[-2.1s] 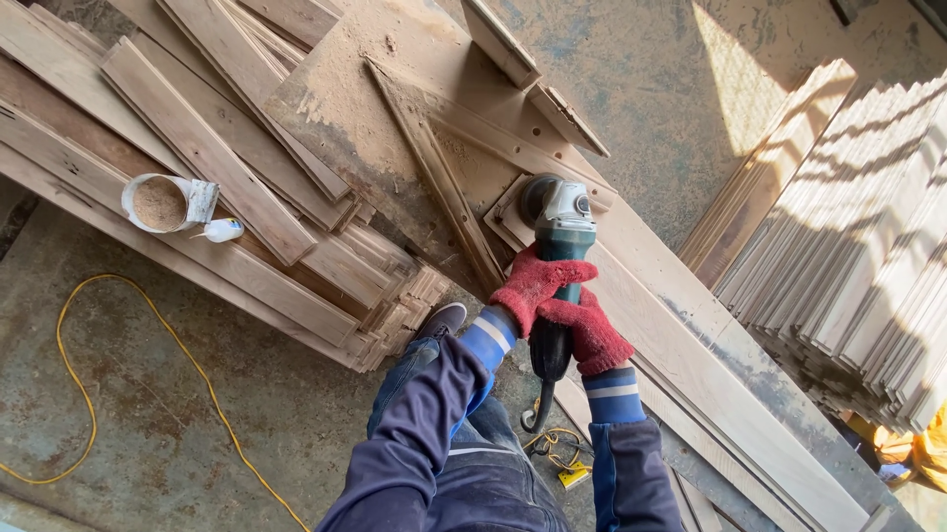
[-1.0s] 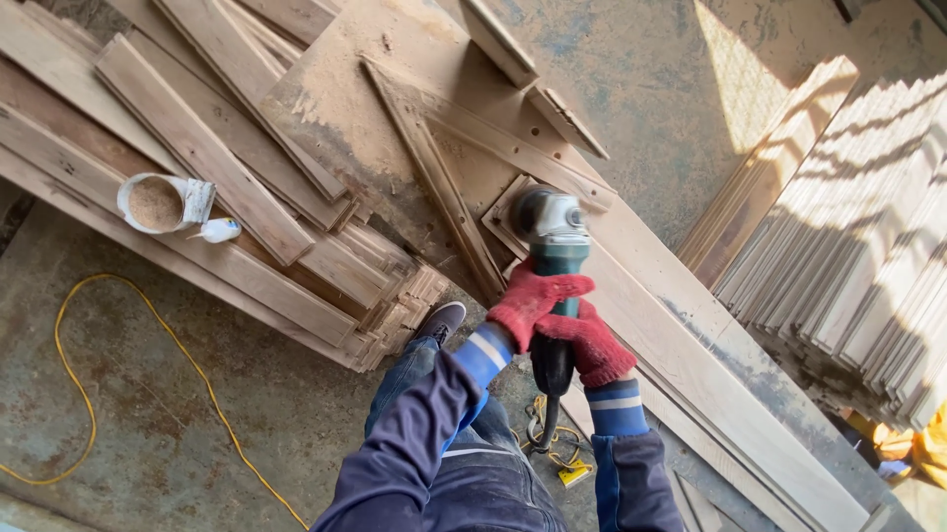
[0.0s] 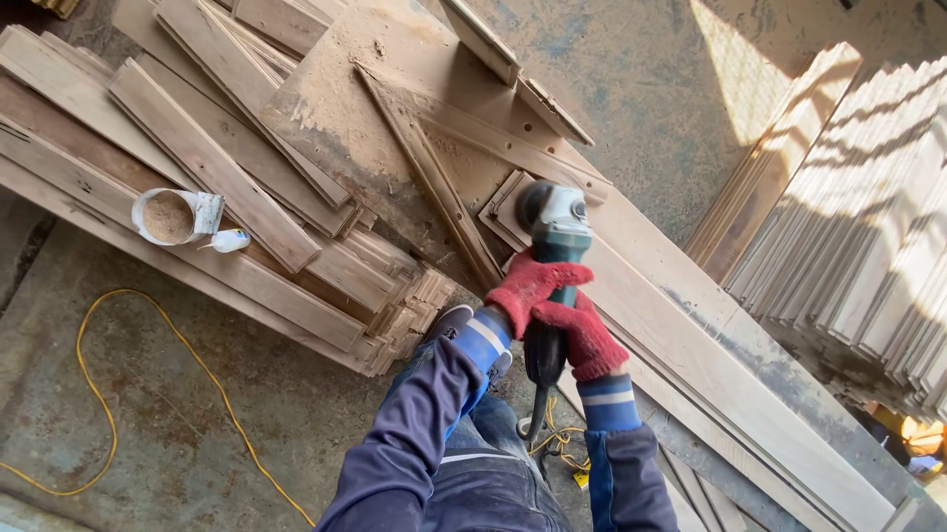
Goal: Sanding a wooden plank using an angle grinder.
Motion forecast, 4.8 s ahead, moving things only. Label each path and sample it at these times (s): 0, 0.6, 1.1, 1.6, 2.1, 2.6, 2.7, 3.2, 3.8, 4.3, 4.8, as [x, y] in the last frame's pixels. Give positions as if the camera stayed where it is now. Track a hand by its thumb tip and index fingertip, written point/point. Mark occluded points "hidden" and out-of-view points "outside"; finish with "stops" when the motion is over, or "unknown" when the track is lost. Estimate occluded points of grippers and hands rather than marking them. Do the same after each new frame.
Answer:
teal and silver angle grinder: [555, 267] [595, 300] [551, 267] [618, 323] [623, 330] [577, 283] [590, 293] [571, 278] [644, 351] [545, 253] [662, 377]
left hand: [579, 267]/[566, 251] [623, 307]/[607, 283] [575, 264]/[563, 251] [646, 334]/[633, 310] [650, 342]/[636, 315] [606, 289]/[585, 272] [624, 298]/[604, 279] [598, 279]/[582, 263] [677, 367]/[656, 343] [571, 249]/[556, 235] [697, 400]/[672, 369]
right hand: [517, 306]/[529, 288] [562, 327]/[571, 320] [521, 307]/[529, 286] [587, 349]/[594, 338] [589, 350]/[600, 339] [547, 317]/[553, 306] [560, 327]/[568, 312] [538, 312]/[548, 300] [630, 387]/[619, 371] [510, 291]/[523, 275] [638, 408]/[643, 397]

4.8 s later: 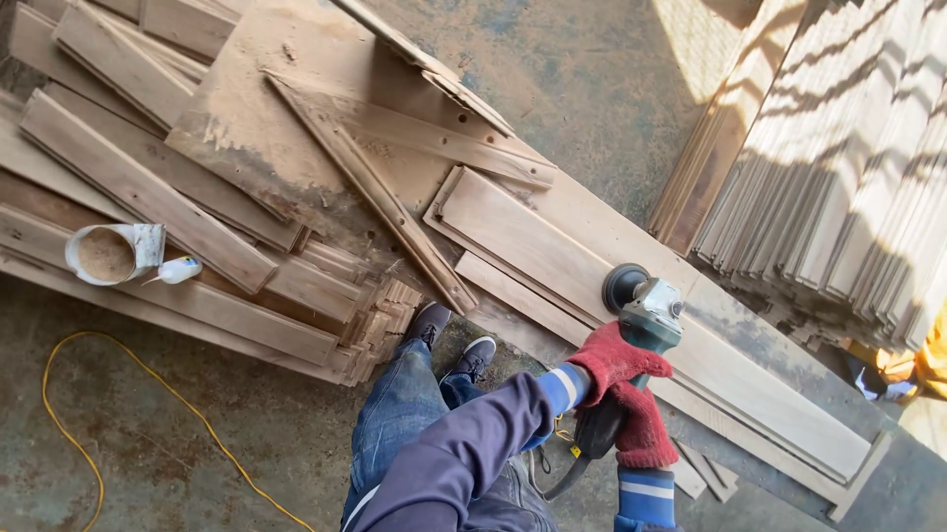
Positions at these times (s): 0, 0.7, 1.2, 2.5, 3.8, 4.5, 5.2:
teal and silver angle grinder: [633, 352] [593, 316] [586, 328] [513, 292] [525, 296] [476, 269] [577, 320]
left hand: [667, 373]/[643, 342] [623, 330]/[612, 308] [616, 345]/[605, 321] [539, 283]/[522, 266] [552, 291]/[539, 274] [509, 263]/[491, 248] [607, 325]/[589, 301]
right hand: [614, 385]/[620, 372] [581, 353]/[573, 336] [576, 366]/[569, 349] [484, 347]/[490, 325] [491, 342]/[499, 320] [446, 322]/[456, 299] [550, 353]/[559, 337]

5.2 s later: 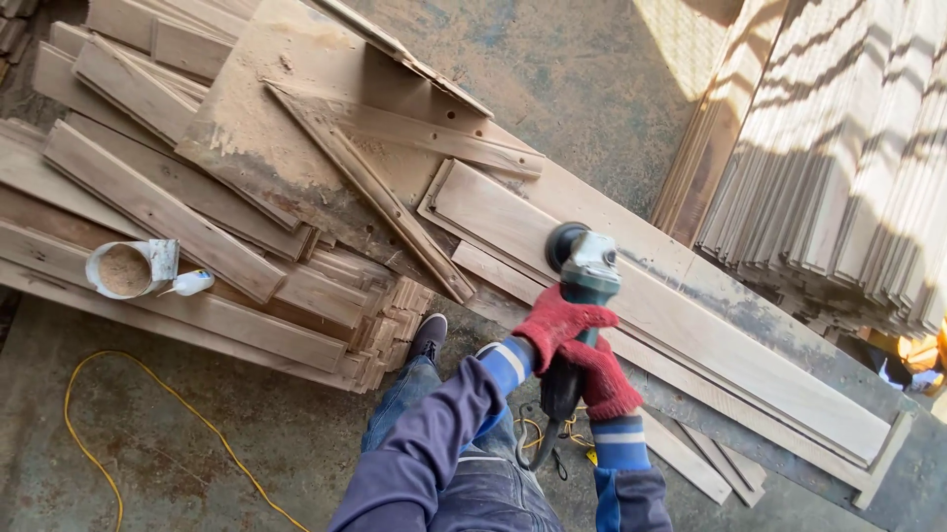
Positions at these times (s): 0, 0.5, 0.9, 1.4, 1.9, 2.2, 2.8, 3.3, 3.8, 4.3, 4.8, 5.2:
teal and silver angle grinder: [579, 309] [504, 243] [621, 326] [532, 256] [571, 285] [590, 297] [603, 309] [548, 269] [566, 265] [682, 380] [594, 304] [613, 318]
left hand: [608, 311]/[589, 289] [528, 237]/[514, 226] [644, 333]/[629, 310] [559, 252]/[542, 240] [596, 285]/[579, 266] [617, 299]/[601, 278] [627, 312]/[613, 292] [572, 268]/[558, 252] [589, 261]/[574, 247] [721, 403]/[696, 380] [624, 314]/[603, 291] [636, 323]/[622, 308]
right hand: [552, 341]/[562, 327] [471, 290]/[478, 272] [598, 358]/[604, 345] [501, 298]/[509, 283] [549, 320]/[556, 307] [563, 335]/[570, 320] [576, 343]/[583, 331] [522, 302]/[531, 287] [532, 298]/[543, 286] [659, 412]/[654, 400] [567, 333]/[572, 319] [589, 342]/[593, 328]

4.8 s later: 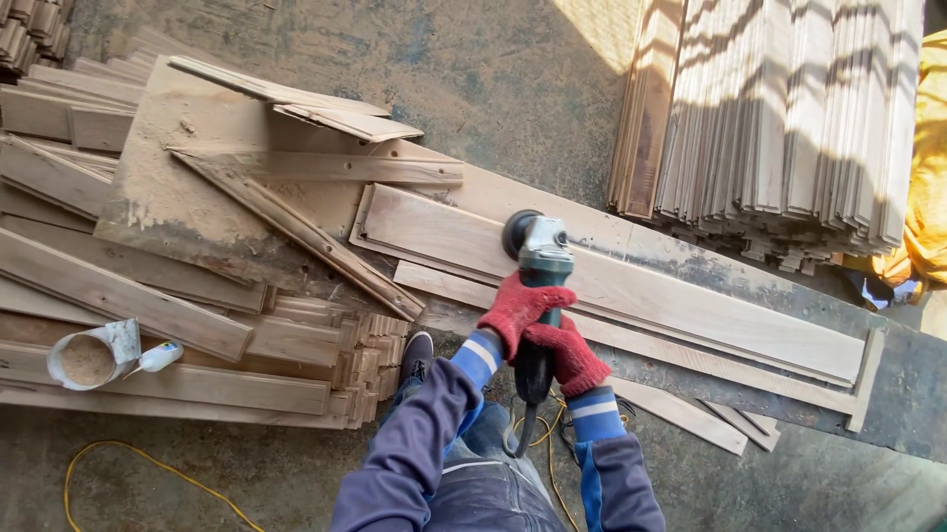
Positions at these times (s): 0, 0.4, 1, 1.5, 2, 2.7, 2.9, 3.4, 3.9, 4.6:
teal and silver angle grinder: [542, 291] [564, 300] [584, 311] [642, 336] [579, 319] [593, 346] [584, 344] [599, 353] [624, 353] [562, 315]
left hand: [571, 294]/[551, 276] [587, 300]/[574, 287] [604, 309]/[580, 294] [674, 346]/[648, 325] [602, 318]/[577, 305] [621, 345]/[600, 328] [612, 345]/[587, 328] [625, 356]/[603, 339] [652, 359]/[629, 340] [594, 315]/[570, 300]
right hand: [516, 327]/[525, 311] [540, 330]/[547, 315] [569, 349]/[569, 335] [626, 365]/[628, 358] [564, 361]/[565, 347] [579, 386]/[582, 368] [570, 386]/[573, 368] [582, 392]/[586, 374] [607, 388]/[607, 371] [548, 358]/[551, 342]

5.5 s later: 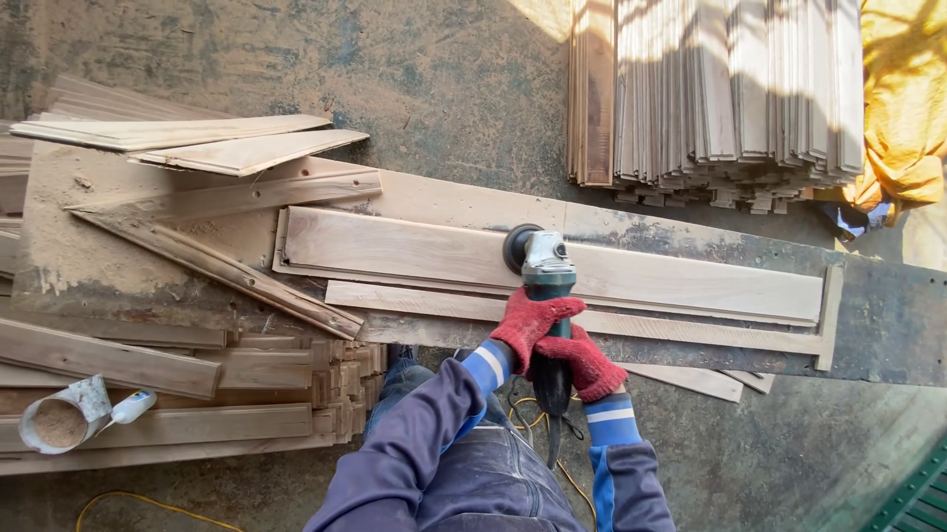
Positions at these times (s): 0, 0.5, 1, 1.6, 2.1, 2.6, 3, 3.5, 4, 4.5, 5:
teal and silver angle grinder: [549, 304] [598, 307] [596, 308] [614, 315] [576, 315] [589, 314] [572, 313] [609, 308] [494, 298] [370, 278] [461, 283]
left hand: [576, 301]/[555, 289] [625, 309]/[603, 294] [634, 313]/[608, 296] [644, 319]/[624, 302] [611, 317]/[589, 304] [625, 322]/[602, 304] [603, 314]/[580, 301] [640, 309]/[621, 292] [527, 287]/[509, 278] [399, 261]/[390, 261] [486, 269]/[470, 263]
right hand: [530, 346]/[539, 329] [583, 342]/[590, 332] [572, 342]/[583, 331] [594, 346]/[603, 337] [562, 354]/[570, 338] [570, 349]/[577, 338] [560, 352]/[563, 334] [592, 341]/[603, 333] [475, 350]/[485, 330] [343, 339]/[356, 318] [437, 337]/[447, 317]

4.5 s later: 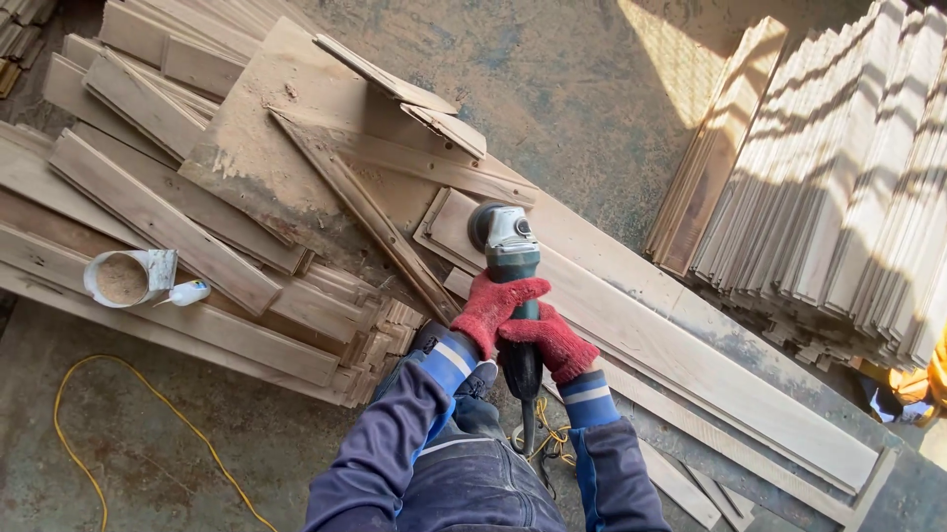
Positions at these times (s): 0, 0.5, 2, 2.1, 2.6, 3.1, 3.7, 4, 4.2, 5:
teal and silver angle grinder: [515, 287] [591, 328] [619, 359] [598, 350] [503, 297] [584, 335] [720, 442] [712, 438] [700, 437] [631, 387]
left hand: [540, 281]/[523, 275] [614, 323]/[593, 310] [646, 368]/[626, 344] [627, 354]/[607, 334] [529, 293]/[514, 280] [606, 334]/[587, 316] [757, 465]/[729, 434] [748, 463]/[717, 429] [742, 467]/[709, 431] [662, 398]/[642, 370]
right hand: [487, 337]/[495, 319] [566, 371]/[569, 353] [595, 399]/[605, 380] [572, 392]/[581, 370] [475, 354]/[480, 327] [559, 379]/[563, 357] [689, 466]/[692, 455] [683, 467]/[689, 456] [667, 462]/[674, 453] [605, 419]/[613, 403]

